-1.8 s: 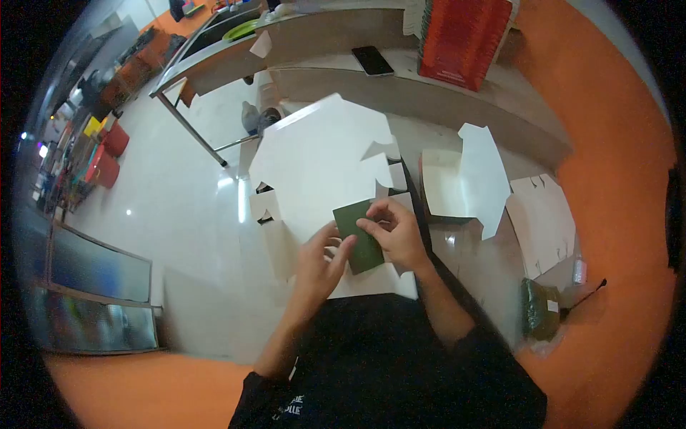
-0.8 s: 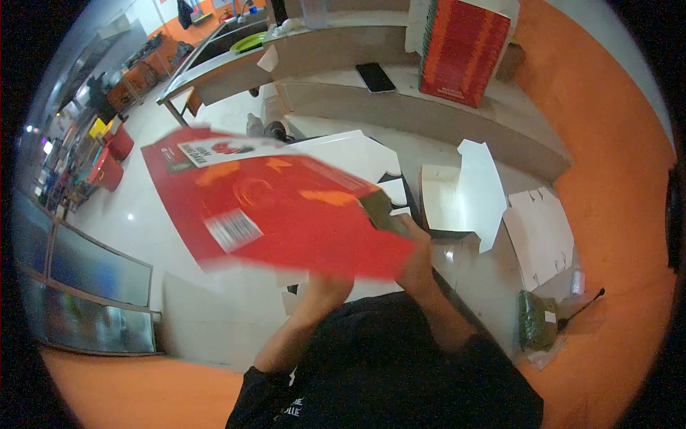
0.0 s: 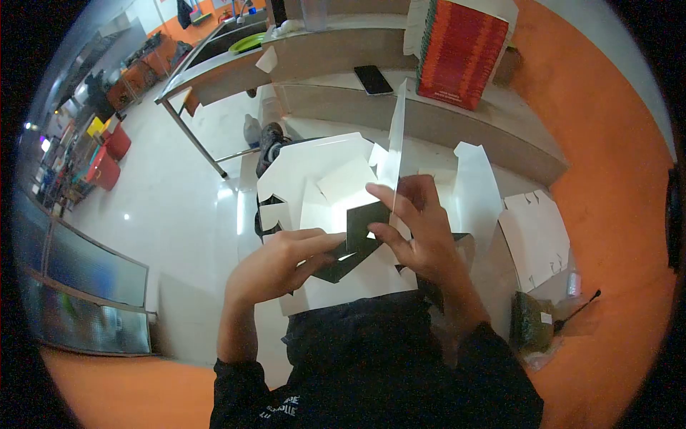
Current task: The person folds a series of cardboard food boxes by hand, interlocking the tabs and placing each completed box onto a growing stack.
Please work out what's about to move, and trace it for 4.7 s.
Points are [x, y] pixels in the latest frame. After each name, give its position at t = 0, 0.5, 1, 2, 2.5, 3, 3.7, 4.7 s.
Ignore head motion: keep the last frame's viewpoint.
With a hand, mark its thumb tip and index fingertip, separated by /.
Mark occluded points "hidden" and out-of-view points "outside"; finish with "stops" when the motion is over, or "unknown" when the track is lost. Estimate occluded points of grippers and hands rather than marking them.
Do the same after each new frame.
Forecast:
red and green cardboard food box: [354, 204] [344, 200] [339, 206] [319, 198] [319, 179] [309, 199] [312, 188] [322, 196]
left hand: [327, 261]/[346, 237] [335, 244]/[317, 236] [343, 242]/[330, 229] [362, 262]/[357, 238] [316, 250]/[324, 238] [320, 234]/[327, 225] [287, 184]/[292, 153] [321, 205]/[315, 180]
right hand: [371, 229]/[371, 199] [368, 232]/[373, 209] [358, 268]/[346, 213] [360, 275]/[341, 240] [393, 212]/[406, 169] [365, 233]/[352, 212] [314, 267]/[314, 246] [342, 222]/[359, 189]

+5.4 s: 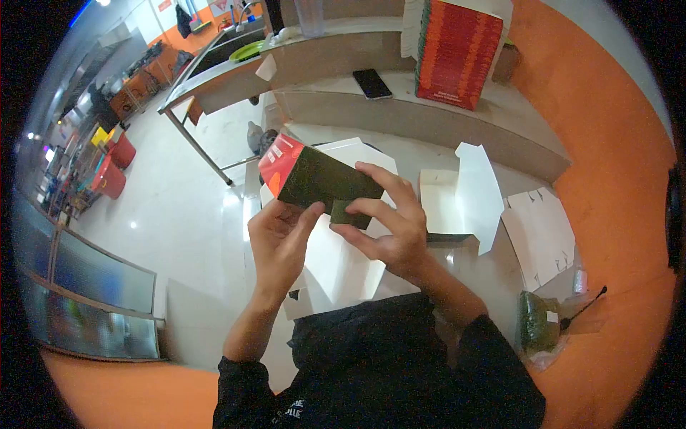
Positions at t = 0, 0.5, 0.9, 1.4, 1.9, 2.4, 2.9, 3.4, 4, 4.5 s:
red and green cardboard food box: [324, 202] [329, 200] [370, 246] [384, 273] [387, 274] [384, 268] [409, 147] [472, 183] [474, 197] [478, 191]
red and green cardboard food box: [334, 199] [334, 199] [334, 199] [334, 199] [334, 199] [334, 199] [334, 199] [334, 199] [334, 199] [335, 224]
left hand: [318, 212]/[315, 198] [334, 217]/[327, 203] [330, 260]/[309, 178] [316, 207]/[318, 197] [356, 247]/[350, 237] [332, 256]/[328, 240] [313, 237]/[307, 210] [249, 260]/[250, 246] [265, 275]/[264, 264] [280, 273]/[272, 260]
right hand: [338, 229]/[356, 208] [342, 223]/[361, 203] [374, 245]/[380, 214] [456, 162]/[452, 155] [357, 338]/[369, 304] [329, 339]/[321, 324] [424, 224]/[412, 215] [457, 227]/[452, 222] [468, 253]/[467, 241] [397, 239]/[409, 228]

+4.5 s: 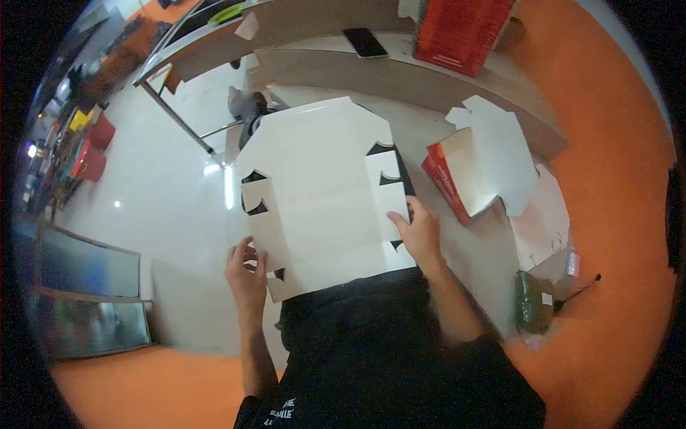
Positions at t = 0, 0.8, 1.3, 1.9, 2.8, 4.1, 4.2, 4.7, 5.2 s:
red and green cardboard food box: [324, 202] [295, 193] [330, 207] [286, 157] [285, 144] [317, 162] [325, 158] [339, 143] [305, 164]
left hand: [261, 253]/[252, 239] [260, 240]/[254, 234] [315, 247]/[308, 239] [298, 178]/[288, 157] [319, 211]/[326, 191] [306, 222]/[304, 204] [310, 220]/[305, 202] [262, 246]/[261, 206] [296, 228]/[289, 204]
right hand: [391, 213]/[405, 200] [418, 192]/[402, 191] [357, 230]/[373, 209] [376, 286]/[376, 235] [375, 222]/[379, 202] [352, 221]/[350, 175] [350, 227]/[348, 172] [390, 217]/[397, 121] [345, 232]/[325, 164]

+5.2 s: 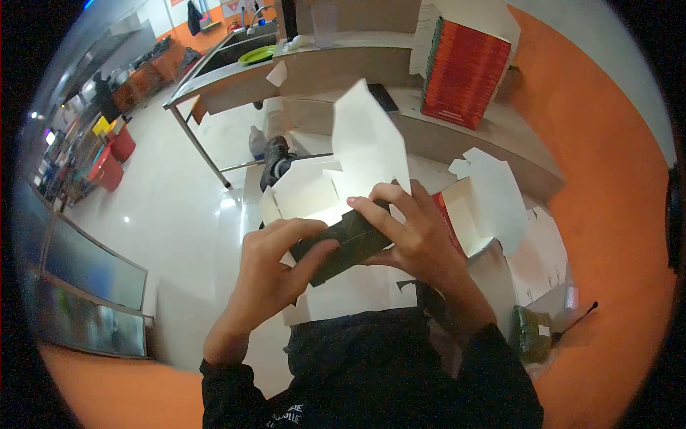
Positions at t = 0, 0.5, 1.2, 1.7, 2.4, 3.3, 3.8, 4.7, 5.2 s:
red and green cardboard food box: [348, 198] [356, 202] [288, 228] [294, 227] [293, 189] [330, 209] [328, 236] [476, 174] [494, 202]
left hand: [329, 248]/[325, 230] [328, 267]/[320, 214] [328, 267]/[327, 247] [305, 262]/[311, 259] [262, 207]/[262, 181] [309, 241]/[313, 231] [287, 205]/[287, 196] [330, 226]/[318, 199] [242, 263]/[239, 251]
right hand: [363, 258]/[354, 203] [374, 265]/[366, 206] [328, 270]/[311, 227] [338, 254]/[336, 230] [310, 262]/[305, 233] [344, 235]/[364, 201] [405, 175]/[405, 167] [474, 257]/[476, 249] [484, 241]/[489, 235]

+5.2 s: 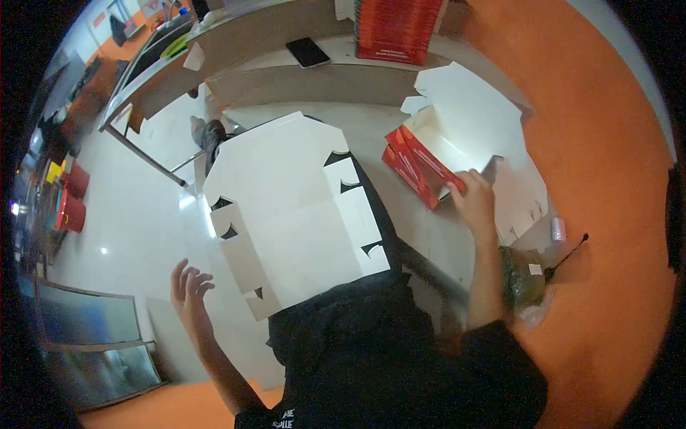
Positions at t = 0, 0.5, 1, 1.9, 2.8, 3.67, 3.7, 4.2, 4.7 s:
red and green cardboard food box: [295, 214] [294, 215] [274, 209] [275, 213] [198, 211] [274, 197] [273, 198] [245, 212] [259, 199]
left hand: [192, 273]/[188, 259] [242, 284]/[229, 269] [243, 281]/[226, 267] [293, 265]/[275, 249] [296, 235]/[287, 216] [252, 258]/[231, 224] [252, 257]/[229, 224] [252, 262]/[235, 228] [251, 256]/[242, 226]
right hand: [451, 184]/[456, 177] [361, 229]/[372, 217] [372, 230]/[379, 219] [324, 235]/[327, 221] [321, 248]/[322, 221] [308, 231]/[312, 187] [303, 238]/[309, 194] [304, 244]/[294, 216] [305, 228]/[312, 199]

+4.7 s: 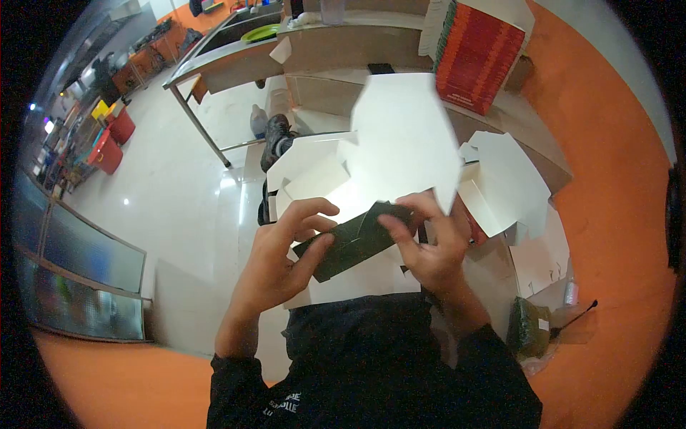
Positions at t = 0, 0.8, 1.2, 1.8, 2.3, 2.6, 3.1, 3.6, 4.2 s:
red and green cardboard food box: [370, 188] [350, 199] [347, 205] [356, 188] [349, 195] [325, 226] [331, 222] [337, 210] [318, 196]
left hand: [327, 237]/[331, 208] [341, 246]/[342, 218] [340, 254]/[336, 234] [337, 229]/[336, 210] [299, 280]/[303, 264] [349, 278]/[352, 260] [333, 266]/[331, 259] [312, 210]/[312, 194] [326, 214]/[317, 175]
right hand: [381, 227]/[396, 204] [372, 249]/[375, 228] [373, 249]/[370, 228] [367, 251]/[366, 201] [428, 207]/[426, 146] [364, 272]/[351, 235] [375, 248]/[372, 217] [359, 257]/[359, 227] [357, 241]/[356, 206]

